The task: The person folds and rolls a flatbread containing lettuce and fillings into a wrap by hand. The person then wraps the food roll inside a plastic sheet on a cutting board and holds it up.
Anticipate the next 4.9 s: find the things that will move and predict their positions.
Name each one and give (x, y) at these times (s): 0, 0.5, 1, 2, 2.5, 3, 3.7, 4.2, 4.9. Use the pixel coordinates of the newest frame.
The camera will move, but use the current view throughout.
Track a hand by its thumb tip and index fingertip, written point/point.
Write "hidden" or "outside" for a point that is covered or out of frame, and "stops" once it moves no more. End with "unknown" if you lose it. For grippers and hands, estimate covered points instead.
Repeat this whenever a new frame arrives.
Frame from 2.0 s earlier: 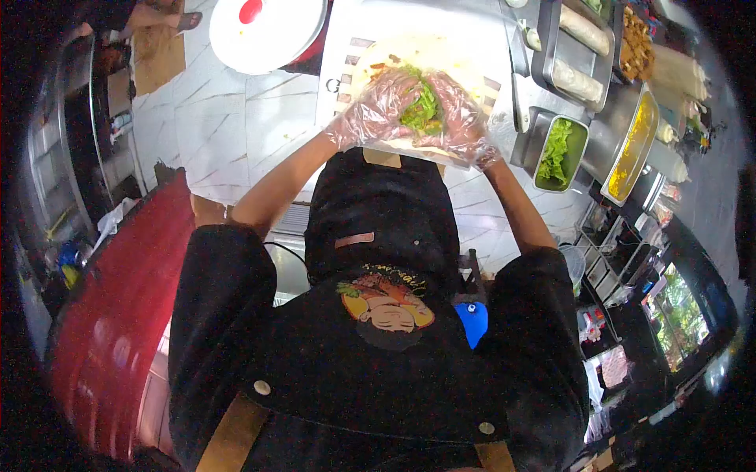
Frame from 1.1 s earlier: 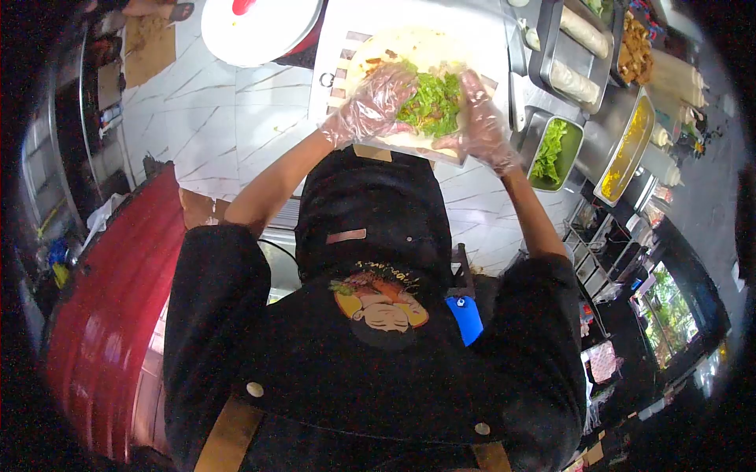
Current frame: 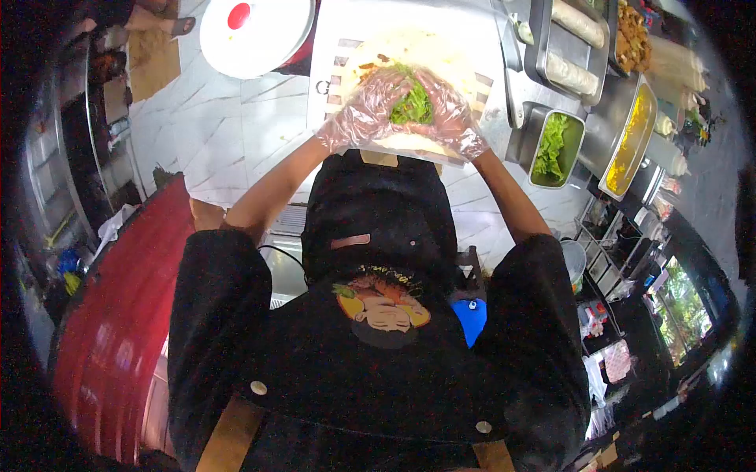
right hand: (406, 123)/(415, 74) (404, 122)/(410, 77) (397, 118)/(406, 75) (398, 129)/(406, 76) (398, 117)/(406, 72) (412, 135)/(410, 74) (417, 129)/(429, 69) (423, 121)/(430, 77) (413, 99)/(416, 93)

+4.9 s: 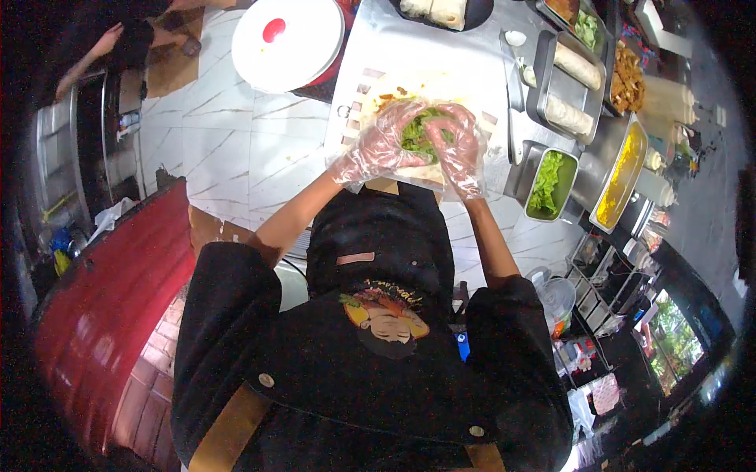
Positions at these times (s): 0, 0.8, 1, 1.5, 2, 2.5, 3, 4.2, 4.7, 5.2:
left hand: (425, 159)/(424, 107) (430, 158)/(420, 101) (427, 157)/(417, 98) (421, 154)/(412, 103) (408, 149)/(393, 103) (384, 150)/(364, 112) (369, 142)/(354, 114) (360, 144)/(368, 128) (369, 147)/(376, 130) (375, 155)/(384, 127)
right hand: (427, 131)/(431, 125) (427, 120)/(429, 113) (439, 130)/(442, 122) (440, 146)/(449, 127) (450, 155)/(459, 135) (454, 155)/(459, 140) (479, 166)/(489, 154) (462, 169)/(469, 158) (457, 173)/(465, 158) (442, 176)/(457, 158)

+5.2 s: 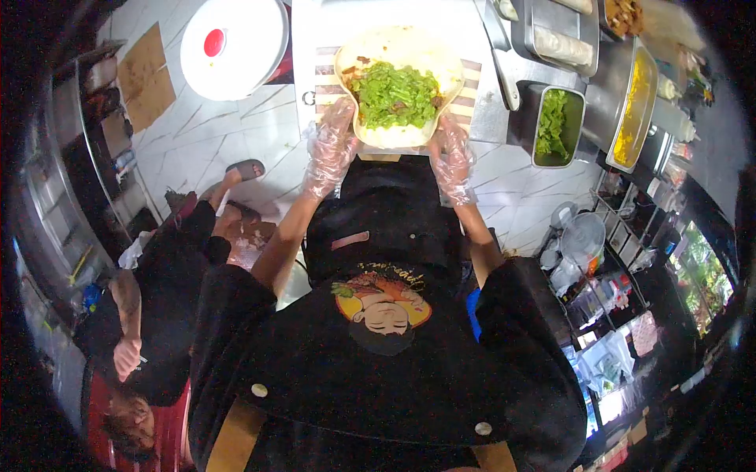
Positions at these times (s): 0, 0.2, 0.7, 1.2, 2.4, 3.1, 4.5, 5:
left hand: (353, 135)/(352, 105) (363, 130)/(357, 102) (362, 127)/(358, 106) (362, 117)/(358, 93) (380, 113)/(360, 85) (362, 145)/(340, 118) (356, 131)/(362, 120) (359, 120)/(356, 114)
right hand: (431, 140)/(444, 117) (418, 139)/(444, 105) (420, 132)/(432, 110) (433, 119)/(435, 116) (429, 107)/(436, 96) (417, 145)/(452, 114) (430, 134)/(432, 122) (433, 122)/(434, 116)

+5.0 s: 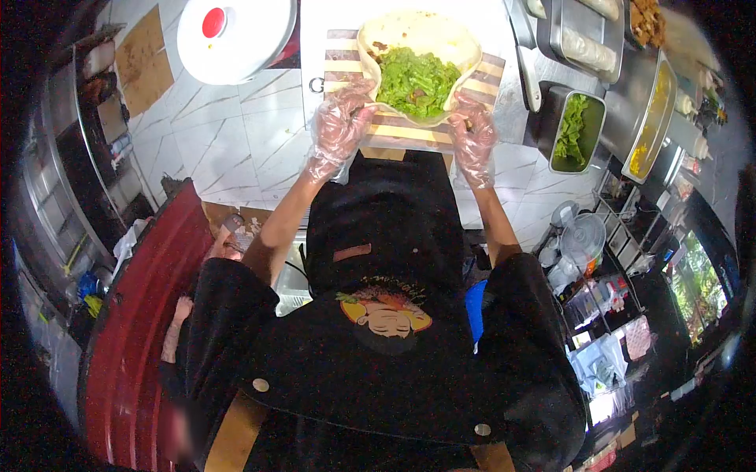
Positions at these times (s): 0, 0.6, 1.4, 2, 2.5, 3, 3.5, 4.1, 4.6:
pile of lettuce and fillings: (417, 83) (419, 72) (428, 73) (417, 63) (410, 69) (412, 73) (411, 69) (423, 72) hidden
left hand: (372, 111)/(369, 103) (378, 95)/(377, 75) (429, 111)/(417, 64) (416, 84)/(416, 66) (411, 102)/(419, 81) (416, 81)/(415, 60) (402, 110)/(409, 68) (410, 99)/(419, 61) (408, 94)/(414, 65)
right hand: (452, 118)/(453, 111) (455, 99)/(459, 97) (450, 93)/(451, 76) (414, 108)/(435, 64) (404, 122)/(423, 66) (406, 115)/(417, 65) (405, 110)/(414, 61) (411, 108)/(418, 53) (417, 97)/(419, 59)

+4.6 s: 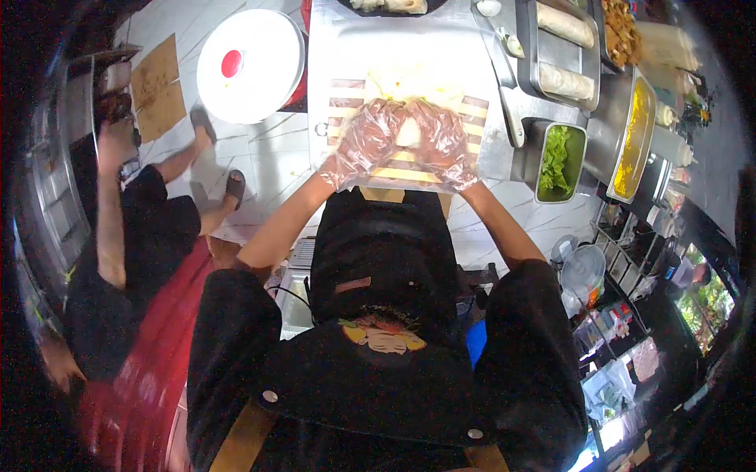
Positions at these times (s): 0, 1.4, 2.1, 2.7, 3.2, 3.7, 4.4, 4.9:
left hand: (402, 139)/(406, 112) (406, 144)/(408, 105) (406, 133)/(410, 106) (404, 152)/(411, 108) (410, 137)/(419, 102) (370, 132)/(366, 68) (402, 134)/(403, 92) (390, 127)/(394, 86)
right hand: (410, 141)/(410, 106) (407, 143)/(415, 105) (411, 143)/(423, 99) (417, 137)/(424, 102) (420, 134)/(422, 108) (419, 135)/(427, 106) (407, 140)/(420, 102) (409, 139)/(421, 99)

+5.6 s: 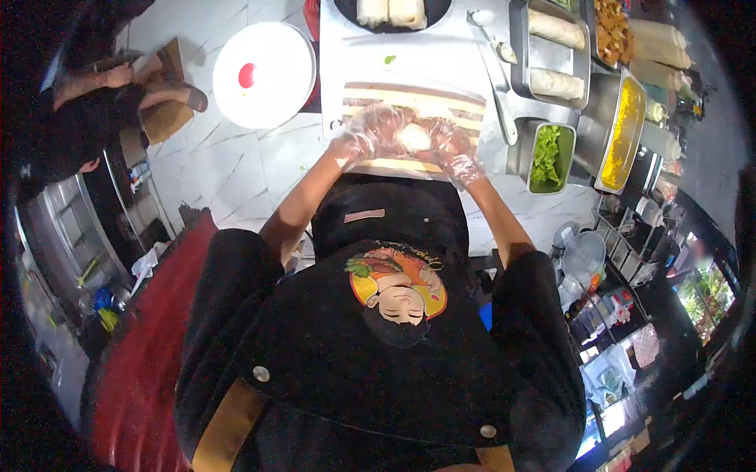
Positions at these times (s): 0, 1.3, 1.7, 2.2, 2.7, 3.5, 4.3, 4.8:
left hand: (401, 145)/(409, 114) (396, 144)/(398, 127) (400, 150)/(397, 136) (407, 157)/(402, 137) (406, 150)/(406, 128) (402, 146)/(404, 118) stops
right hand: (414, 157)/(423, 126) (414, 159)/(426, 125) (408, 165)/(418, 130) (410, 164)/(411, 128) (413, 162)/(422, 124) (415, 158)/(423, 116) (417, 148)/(423, 113) (409, 145)/(418, 110)

